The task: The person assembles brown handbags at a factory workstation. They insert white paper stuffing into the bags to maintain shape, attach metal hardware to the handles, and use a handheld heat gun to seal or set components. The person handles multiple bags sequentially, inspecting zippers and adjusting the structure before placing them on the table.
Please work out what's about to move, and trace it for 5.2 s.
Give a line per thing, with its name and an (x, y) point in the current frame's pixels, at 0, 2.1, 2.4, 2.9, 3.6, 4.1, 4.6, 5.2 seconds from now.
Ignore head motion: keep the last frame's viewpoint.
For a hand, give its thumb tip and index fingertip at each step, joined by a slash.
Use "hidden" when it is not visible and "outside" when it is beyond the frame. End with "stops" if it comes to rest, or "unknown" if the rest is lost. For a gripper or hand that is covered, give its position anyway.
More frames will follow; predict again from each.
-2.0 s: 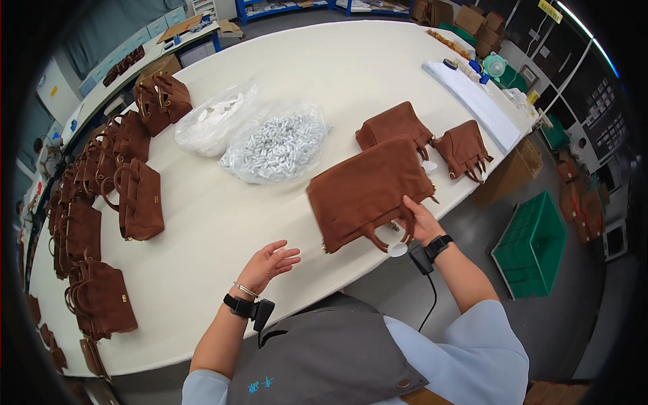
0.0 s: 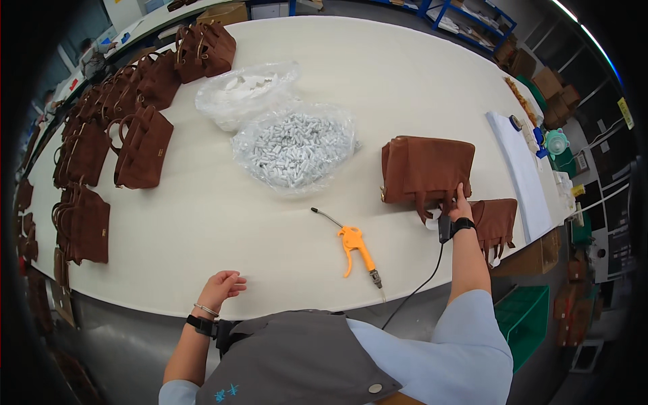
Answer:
brown leather handbag: (427, 170) (409, 184) stops
brown leather handbag: (143, 148) (147, 152) (136, 196) (179, 287) (190, 282) (184, 284) (200, 274) (206, 275)
left hand: (235, 274)/(240, 275) (138, 123)/(135, 122) (120, 175)/(123, 171) (140, 289)/(142, 269) (139, 281)/(141, 273) (141, 282)/(144, 279) (154, 273)/(155, 271) (153, 275)/(153, 274)
right hand: (460, 182)/(453, 188) (396, 344)/(398, 340) (338, 305)/(344, 293) (204, 307)/(193, 288) (223, 275)/(224, 264) (215, 280)/(209, 271) (228, 278)/(223, 272) (235, 265)/(240, 259)

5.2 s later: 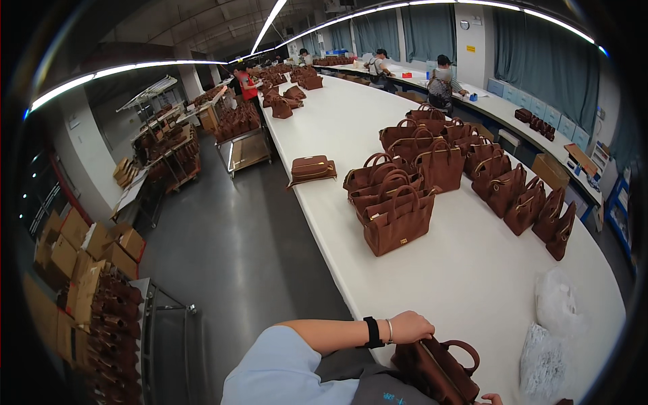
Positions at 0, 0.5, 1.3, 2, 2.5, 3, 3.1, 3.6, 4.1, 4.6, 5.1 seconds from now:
left hand: (430, 339)/(427, 335) (428, 342)/(436, 335) (414, 351)/(424, 346) (413, 352)/(436, 330) (412, 350)/(427, 336) (187, 328)/(168, 319) (163, 347)/(144, 340) (172, 354)/(154, 344) (278, 318)/(278, 311) (389, 360)/(404, 321) (404, 349)/(414, 332)
right hand: (478, 403)/(480, 401) (473, 384)/(479, 376) outside/(462, 391) outside/(477, 377) (452, 400)/(466, 380) (488, 391)/(497, 383) (483, 396)/(493, 388) (478, 393)/(493, 385) (475, 400)/(493, 391) (473, 404)/(497, 379) (452, 404)/(474, 376)

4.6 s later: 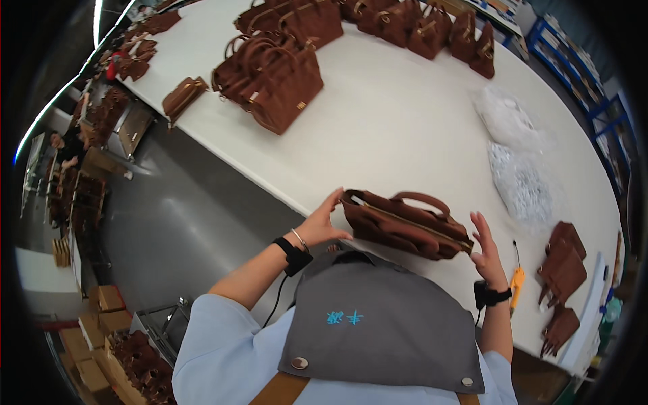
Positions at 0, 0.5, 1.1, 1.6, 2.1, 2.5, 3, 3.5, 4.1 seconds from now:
brown leather handbag: (405, 227) (403, 226) (400, 228) (406, 215) stops
left hand: (351, 238)/(342, 188) (359, 219)/(359, 196) (359, 220)/(362, 193) (362, 207)/(367, 186) (365, 183)/(364, 179) (356, 180)/(355, 180) (357, 187)/(357, 184) (360, 188)/(357, 183) (372, 193)/(365, 190)
right hand: (469, 252)/(479, 216) (445, 258)/(453, 221) (446, 259)/(451, 220) (453, 248)/(456, 220) (453, 246)/(457, 209) (451, 246)/(455, 211) (449, 245)/(455, 212) stops

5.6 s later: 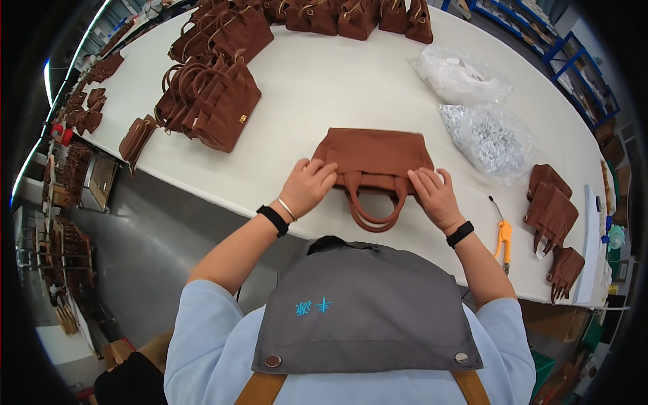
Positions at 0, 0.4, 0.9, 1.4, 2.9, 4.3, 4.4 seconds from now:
brown leather handbag: (373, 160) (375, 169) (375, 178) (374, 181) (374, 169) (374, 162) (374, 160)
orange air blow gun: (504, 231) (504, 231) (504, 231) (504, 231) (504, 231) (519, 177) (500, 167)
left hand: (326, 181)/(330, 176) (331, 196)/(346, 184) (327, 190)/(316, 160) (334, 175)/(328, 137) (339, 170)/(342, 154) (348, 170)/(354, 150) (350, 170)/(357, 148)
right hand: (420, 191)/(412, 172) (415, 205)/(404, 188) (416, 204)/(435, 192) (424, 191)/(443, 165) (420, 196)/(419, 173) (512, 175)/(514, 185) (492, 163)/(495, 170)

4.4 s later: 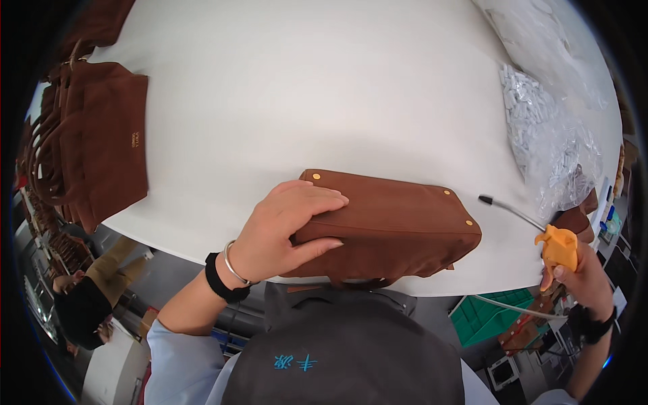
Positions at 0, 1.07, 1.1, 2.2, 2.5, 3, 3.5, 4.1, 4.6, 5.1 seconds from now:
brown leather handbag: (380, 228) (382, 224) (383, 224) (379, 227) (372, 225) (375, 226) (391, 250) (384, 269) (402, 226) (428, 239)
orange air blow gun: (560, 248) (557, 229) (559, 229) (491, 236) stops
left hand: (334, 243)/(345, 205) (327, 248)/(338, 190) (326, 248)/(337, 189) (318, 214)/(308, 191) (323, 208)/(302, 194) (319, 213)/(296, 172) (325, 293)/(291, 192) (302, 290)/(263, 205) (336, 245)/(373, 162) (448, 239)/(454, 195)
right hand: (555, 266)/(553, 256) (556, 243)/(555, 232) (560, 251)/(558, 241) (440, 226)/(449, 202) (433, 217)/(443, 202) (434, 225)/(448, 196) (442, 273)/(458, 212) (437, 276)/(453, 229) (443, 229)/(450, 197) (439, 220)/(433, 226)

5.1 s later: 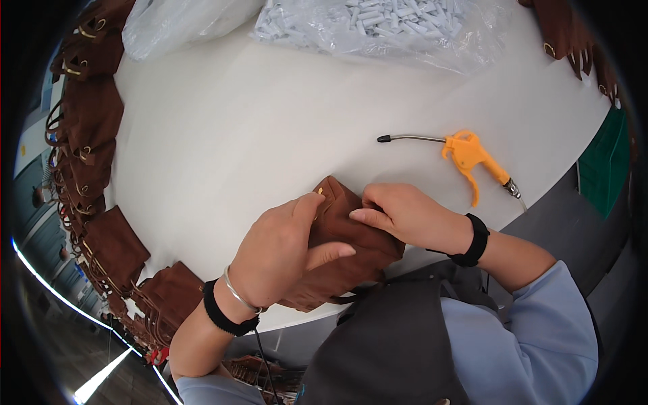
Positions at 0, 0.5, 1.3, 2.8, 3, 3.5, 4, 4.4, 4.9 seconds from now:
brown leather handbag: (339, 248) (328, 251) (333, 254) (326, 249) (331, 253) (330, 254) (344, 235) (340, 232) (340, 231)
left hand: (344, 242)/(320, 200) (344, 193)/(319, 199) (341, 200)/(326, 222) (334, 189)/(315, 209) (338, 199)/(320, 223) (335, 205)/(315, 225) (336, 237)/(322, 217) (330, 235)/(319, 217) (313, 234)/(303, 225)
right hand: (356, 212)/(373, 211) (360, 216)/(375, 214) (330, 234)/(338, 230) (333, 224)/(353, 210) (326, 231)/(347, 220) (331, 230)/(344, 236) (373, 199)/(405, 192) (378, 202)/(401, 190) (370, 187)/(392, 194)

